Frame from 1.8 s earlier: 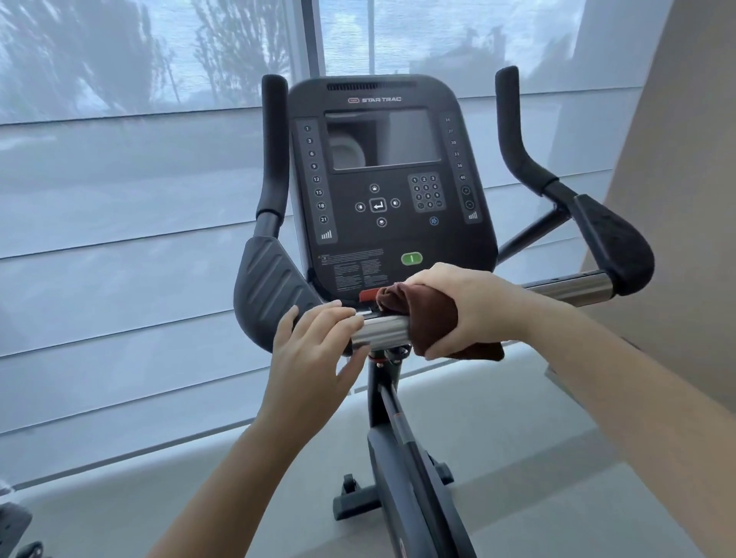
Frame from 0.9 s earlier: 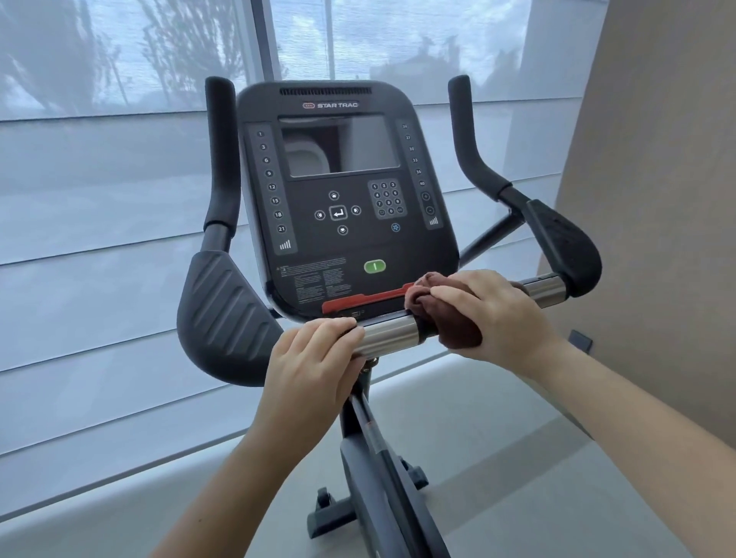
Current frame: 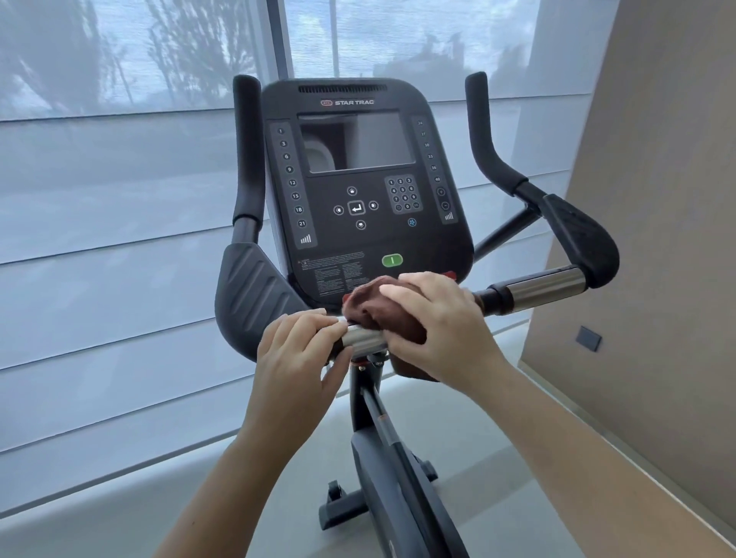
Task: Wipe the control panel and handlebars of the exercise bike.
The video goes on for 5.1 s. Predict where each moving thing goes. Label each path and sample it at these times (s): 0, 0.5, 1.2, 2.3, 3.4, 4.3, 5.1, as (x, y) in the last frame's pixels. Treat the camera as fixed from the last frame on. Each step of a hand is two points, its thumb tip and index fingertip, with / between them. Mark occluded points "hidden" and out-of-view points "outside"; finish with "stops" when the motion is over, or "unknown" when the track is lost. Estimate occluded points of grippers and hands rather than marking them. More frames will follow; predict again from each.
brown cleaning cloth: (389, 314) (393, 311) outside hidden outside outside (519, 298)
left hand: (345, 341)/(339, 327) (341, 346)/(340, 328) (343, 544)/(355, 509) unknown
right hand: (385, 328)/(386, 287) (391, 318)/(396, 293) (422, 549)/(449, 501) unknown

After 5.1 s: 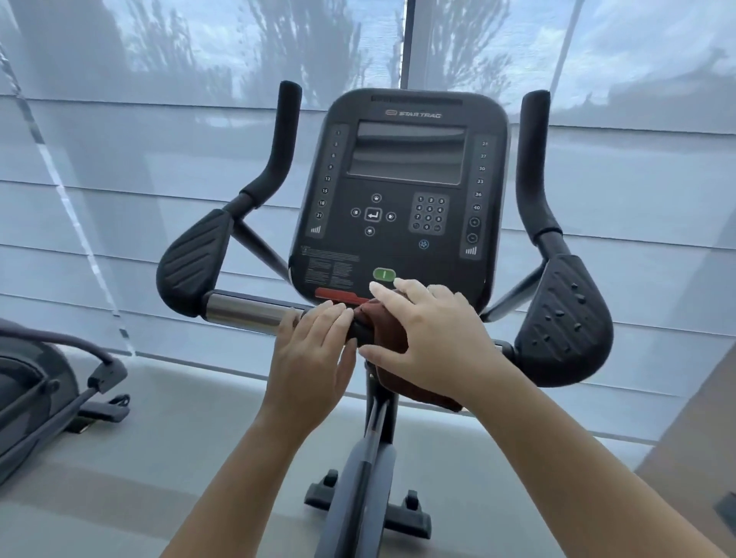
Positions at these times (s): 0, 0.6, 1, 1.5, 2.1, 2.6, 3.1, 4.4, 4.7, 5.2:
brown cleaning cloth: (393, 343) (392, 330) (406, 334) (439, 343) (424, 335) (443, 337) (567, 324) (563, 311) (598, 339) (585, 310)
left hand: (349, 334)/(344, 314) (350, 338)/(347, 317) (360, 342)/(349, 321) (360, 348)/(363, 321) (357, 348)/(363, 324) (371, 354)/(367, 323) (496, 366)/(489, 334) (495, 369)/(487, 343) stops
right hand: (358, 342)/(371, 281) (381, 357)/(394, 331) (394, 356)/(411, 331) (398, 329)/(413, 318) (410, 359)/(421, 335) (450, 364)/(450, 332) (546, 319)/(535, 295) (554, 278)/(546, 276) (575, 319)/(562, 301) (545, 305)/(576, 258)

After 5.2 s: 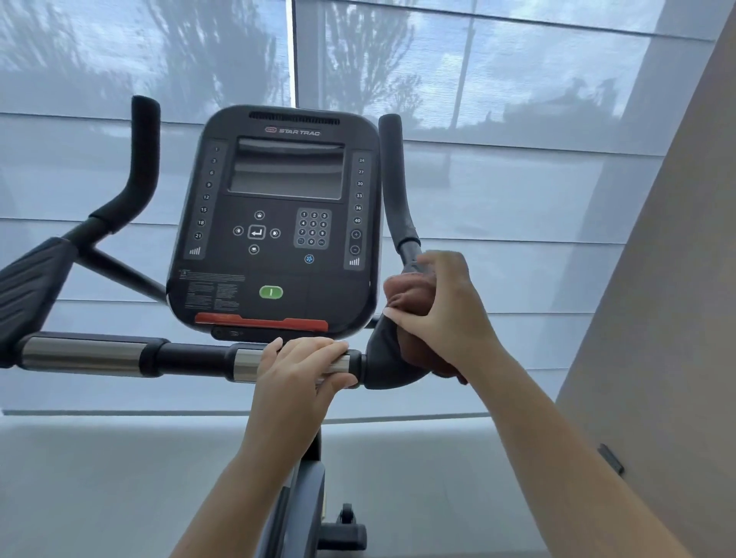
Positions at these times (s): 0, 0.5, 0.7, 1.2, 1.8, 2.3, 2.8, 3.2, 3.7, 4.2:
brown cleaning cloth: (419, 313) (411, 295) (400, 301) (398, 316) (378, 344) (420, 309) (462, 309) (450, 277) (458, 308) (411, 354)
left hand: (347, 377)/(343, 352) (344, 382)/(342, 352) (348, 376)/(342, 351) (347, 378)/(343, 352) (348, 383)/(342, 351) (346, 382)/(342, 351) (383, 378)/(377, 320) (382, 389)/(377, 335) (365, 384)/(353, 340) (350, 376)/(351, 342)
right hand: (385, 311)/(410, 267) (383, 284)/(390, 269) (379, 313)/(383, 285) (380, 326)/(379, 298) (357, 353)/(362, 319) (399, 302)/(405, 282) (450, 298)/(458, 282) (442, 263)/(444, 256) (450, 287)/(459, 280) (393, 341)/(427, 334)

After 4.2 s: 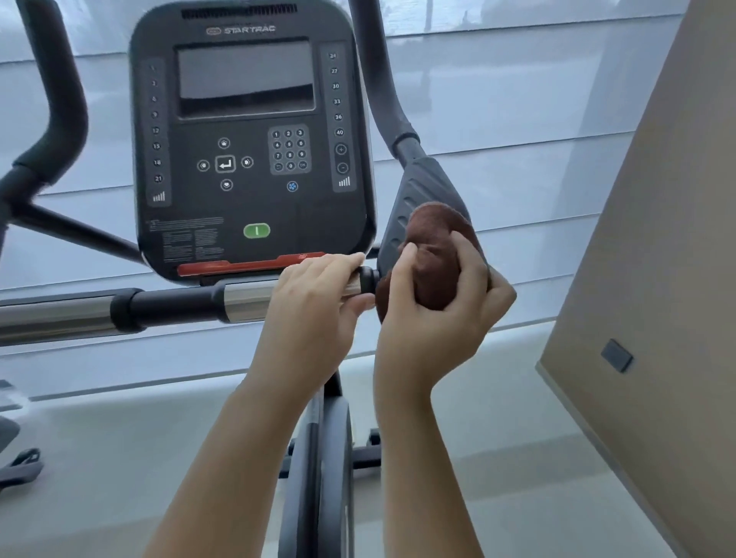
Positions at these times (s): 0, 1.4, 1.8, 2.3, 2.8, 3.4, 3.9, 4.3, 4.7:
brown cleaning cloth: (434, 258) (455, 110) (435, 132) (425, 120) (396, 128) (401, 28) (380, 17) (411, 63) (415, 109)
left hand: (363, 298)/(358, 260) (461, 183)/(442, 146) (465, 191)/(436, 177) (463, 181)/(433, 174) (460, 180)/(434, 177) (464, 188)/(446, 166) (465, 186)/(447, 167) (461, 187)/(446, 168) (459, 189)/(446, 167)
right hand: (409, 245)/(450, 231) (437, 91)/(448, 72) (418, 126)/(423, 114) (401, 124)/(401, 103) (380, 131)/(369, 121) (396, 16)/(403, 1) (372, 12)/outside (400, 50)/(409, 30) (404, 103)/(408, 93)

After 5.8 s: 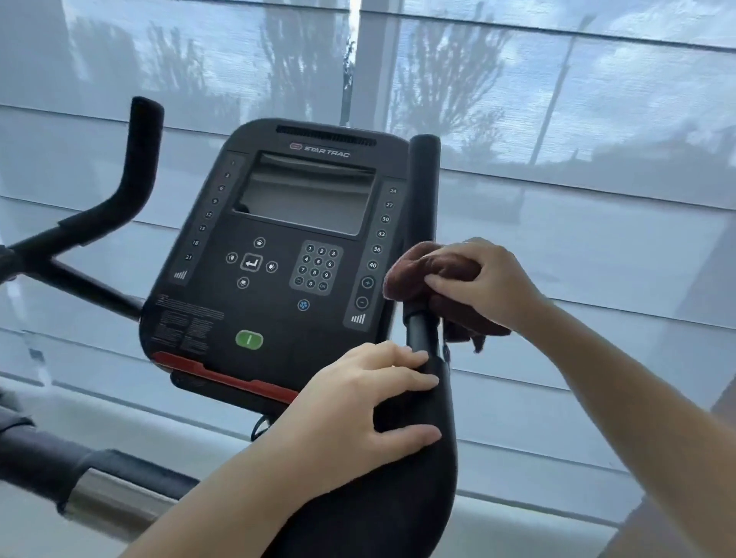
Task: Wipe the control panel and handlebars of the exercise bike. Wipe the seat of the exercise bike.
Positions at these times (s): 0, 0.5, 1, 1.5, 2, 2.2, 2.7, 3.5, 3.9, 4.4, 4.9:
brown cleaning cloth: (439, 286) (413, 254) (394, 225) (408, 189) (432, 252) (428, 239) (461, 351) (490, 467) outside hidden hidden
left hand: (446, 435)/(450, 375) (437, 417)/(450, 358) (433, 416)/(447, 360) (431, 416)/(447, 364) (427, 425)/(443, 380) (427, 427)/(442, 385) (423, 419)/(438, 385) outside/(380, 514) unknown
right hand: (425, 280)/(421, 268) (404, 255)/(399, 241) (377, 246)/(391, 229) (393, 207)/(400, 175) (426, 229)/(427, 228) (424, 231)/(430, 221) (450, 324)/(450, 318) (460, 472)/(456, 415) outside unknown

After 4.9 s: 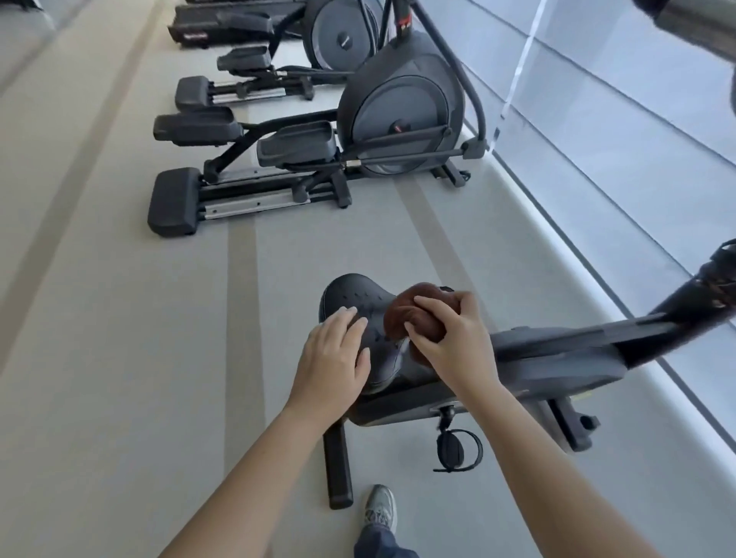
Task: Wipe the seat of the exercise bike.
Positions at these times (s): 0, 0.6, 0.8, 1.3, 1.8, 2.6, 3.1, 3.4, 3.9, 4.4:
brown cleaning cloth: (419, 318) (399, 293) (379, 306) (398, 302) (407, 303) (354, 324) (349, 312) (371, 289) (354, 293) (394, 308)
left hand: (359, 355)/(357, 325) (351, 314)/(348, 285) (348, 307)/(351, 284) (339, 305)/(351, 288) (340, 305)/(351, 289) (338, 314)/(354, 283) (331, 304)/(355, 282) (319, 273)/(338, 262) (318, 261)/(339, 251) (343, 269)/(368, 257)
right hand: (409, 323)/(414, 296) (397, 291)/(401, 275) (375, 306)/(385, 296) (399, 296)/(409, 289) (406, 297)/(414, 292) (351, 326)/(365, 316) (350, 309)/(366, 302) (378, 267)/(394, 271) (358, 257)/(367, 263) (397, 302)/(417, 303)

